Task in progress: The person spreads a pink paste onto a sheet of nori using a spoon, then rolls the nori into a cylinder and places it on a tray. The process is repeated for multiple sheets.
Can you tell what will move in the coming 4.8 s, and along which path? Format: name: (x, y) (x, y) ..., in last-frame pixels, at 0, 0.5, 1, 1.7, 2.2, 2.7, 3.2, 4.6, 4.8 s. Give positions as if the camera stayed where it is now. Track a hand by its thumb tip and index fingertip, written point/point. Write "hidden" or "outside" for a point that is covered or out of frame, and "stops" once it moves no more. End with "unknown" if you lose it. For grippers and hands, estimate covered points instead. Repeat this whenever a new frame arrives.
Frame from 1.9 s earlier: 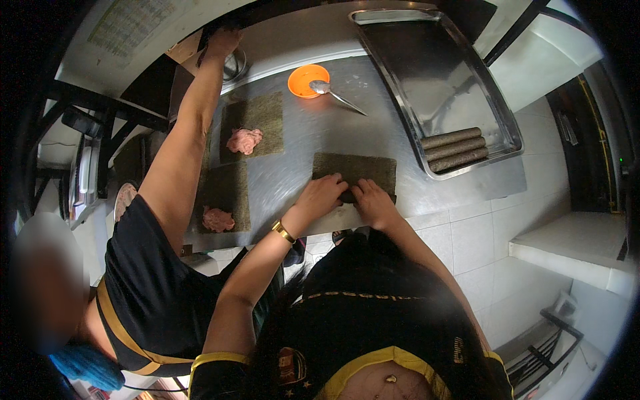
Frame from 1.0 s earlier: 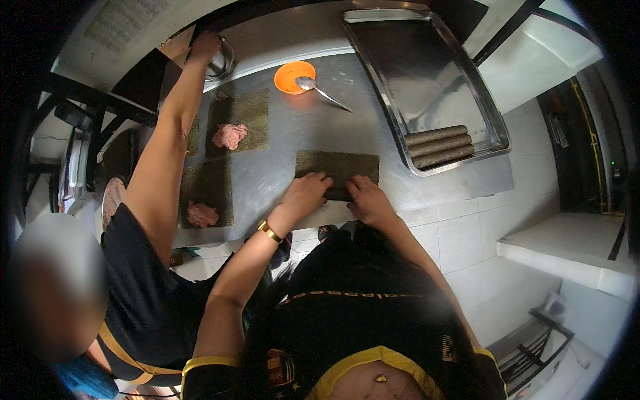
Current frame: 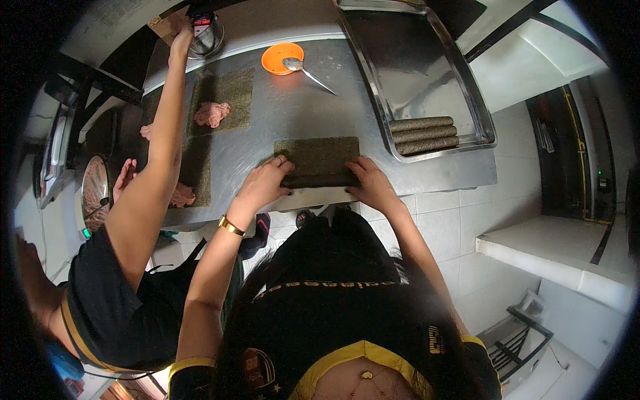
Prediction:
left hand: (287, 190)/(291, 166) (303, 188)/(308, 170) (306, 191)/(313, 175) (305, 187)/(310, 171) (304, 186)/(311, 164) (299, 181)/(306, 170) (300, 175)/(308, 158) (289, 172)/(295, 153) (284, 168)/(288, 158)
right hand: (349, 189)/(346, 164) (342, 192)/(337, 174) (351, 194)/(349, 176) (352, 192)/(347, 170) (329, 189)/(323, 171) (351, 187)/(349, 172) (323, 182)/(318, 167) (315, 175)/(309, 159) (323, 172)/(318, 158)

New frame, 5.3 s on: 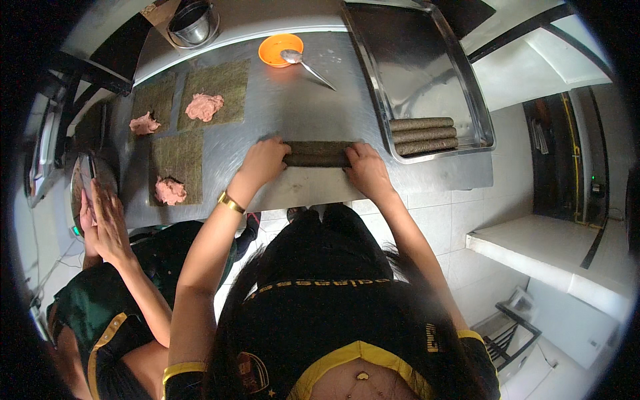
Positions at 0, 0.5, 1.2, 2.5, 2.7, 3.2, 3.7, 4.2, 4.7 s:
nori sheet roll: (317, 155) (315, 152) (318, 153) (308, 147) (305, 146) (304, 146) (305, 146) (305, 145) hidden
metal spoon: (305, 66) (305, 66) (305, 66) (305, 66) (305, 66) (305, 66) (305, 66) (305, 66) (311, 51)
left hand: (279, 162)/(286, 153) (293, 159)/(296, 147) (291, 157)/(293, 147) (309, 165)/(299, 146) stops
right hand: (348, 166)/(347, 152) (318, 162)/(312, 147) (339, 165)/(338, 150) (268, 73)/(275, 61) (271, 93)/(267, 83) (293, 111)/(284, 101) (279, 92)/(270, 77) (317, 107)/(306, 93) (323, 56)/(325, 50)

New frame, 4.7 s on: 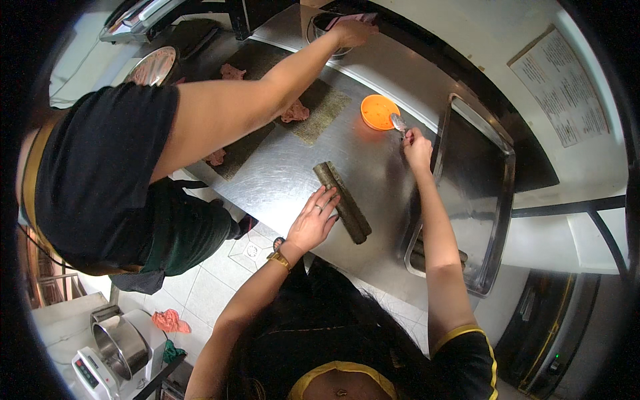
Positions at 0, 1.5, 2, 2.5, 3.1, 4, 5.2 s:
nori sheet roll: hidden (343, 202) (342, 202) (342, 201) (342, 202) (331, 211) (337, 205)
right hand: (404, 140)/(409, 135) (370, 124)/(377, 113) (377, 256)/(365, 228) (379, 265)/(371, 234) (354, 202)/(337, 178) (331, 221)/(330, 209) (339, 214)/(341, 204)

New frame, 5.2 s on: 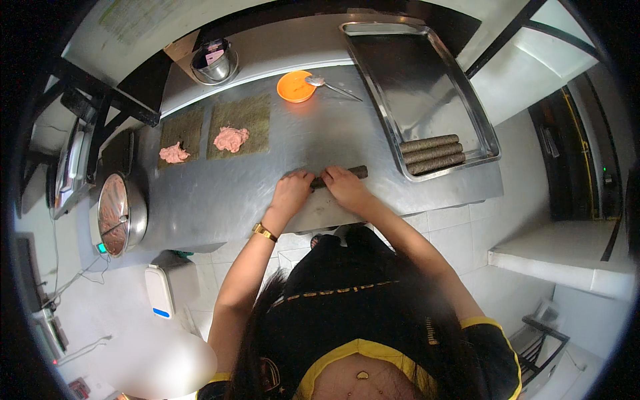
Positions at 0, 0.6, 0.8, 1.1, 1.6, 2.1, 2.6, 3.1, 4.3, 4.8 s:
nori sheet roll: (324, 179) (329, 180) (327, 182) (312, 185) (308, 186) (309, 187) (310, 186) (308, 188) (326, 179) (325, 182)
metal spoon: (331, 87) (331, 87) (331, 87) (331, 87) (323, 89) (385, 148) (376, 180) (375, 170) (236, 155) (286, 126)
left hand: (309, 190)/(311, 178) (316, 190)/(319, 174) (325, 190)/(327, 175) (312, 192)/(317, 178) (333, 196)/(333, 179) (334, 194)/(336, 180) (333, 192)/(334, 180) (336, 192)/(337, 181) (341, 188)/(330, 173) (339, 191)/(329, 176)
right hand: (330, 184)/(326, 176) (353, 181)/(350, 174) (348, 183)/(345, 173) (335, 153)/(336, 128) (334, 97)/(331, 93) (388, 155)/(388, 152) (374, 187)/(375, 186) (372, 173)/(378, 171) (263, 152)/(265, 157) (274, 133)/(274, 135)

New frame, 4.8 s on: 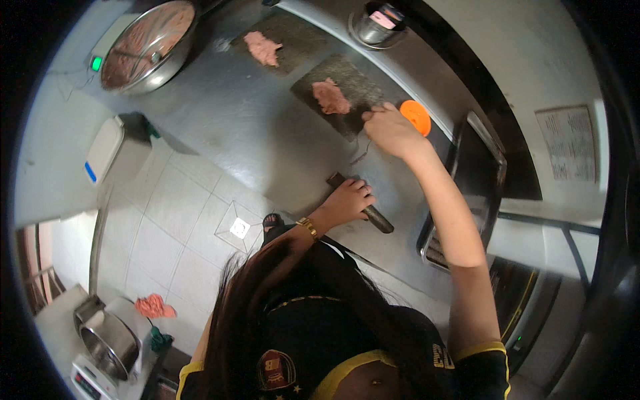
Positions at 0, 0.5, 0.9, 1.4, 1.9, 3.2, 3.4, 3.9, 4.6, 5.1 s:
nori sheet roll: (361, 203) (357, 203) (343, 190) (349, 194) (352, 198) (387, 221) (435, 228) (431, 217) stops
metal spoon: (380, 136) (409, 148) stops
left hand: (365, 220)/(369, 202) (341, 203)/(352, 185) (330, 191)/(339, 179) (330, 188)/(338, 178) (333, 194)/(348, 183) (374, 221)/(380, 210) (420, 226)/(424, 217) (416, 210)/(423, 202) stops
right hand: (375, 136)/(371, 136) (404, 160)/(405, 149) (360, 186)/(368, 171) (360, 213)/(363, 201) (360, 219)/(370, 203) (394, 235)/(393, 222) (438, 240)/(437, 226) (435, 225)/(434, 212) (432, 220)/(428, 210) (439, 226)/(436, 217)

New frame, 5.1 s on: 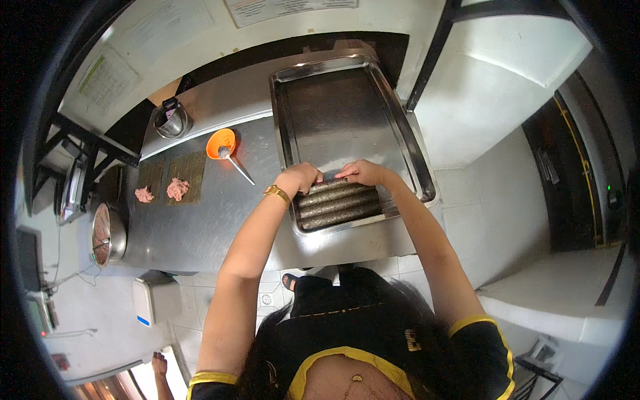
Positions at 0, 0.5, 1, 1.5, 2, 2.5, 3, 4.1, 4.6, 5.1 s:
metal spoon: (234, 163) (234, 163) (234, 163) (234, 163) (234, 163) (247, 156) (231, 194) (236, 250) (230, 238) (224, 234)
nori sheet with pink paste: (184, 180) (184, 180) (184, 180) (185, 177) (184, 186) (207, 226) (221, 231) (228, 233) (220, 230) (220, 231)
left hand: (302, 191)/(320, 180) (296, 175)/(300, 168) (199, 203)/(201, 205) (195, 192)/(195, 195) (197, 204)/(193, 207) (213, 247)/(210, 233) (222, 243)/(223, 235) (222, 225)/(224, 225) (216, 226)/(218, 222) (219, 236)/(225, 232)
right hand: (349, 181)/(335, 178) (329, 163)/(312, 163) (197, 387)/(180, 389) (147, 360)/(140, 361) (146, 234)/(139, 235) (260, 167)/(261, 163) (246, 209)/(237, 200) (258, 249)/(241, 243) (251, 238)/(237, 231) (246, 231)/(231, 227)

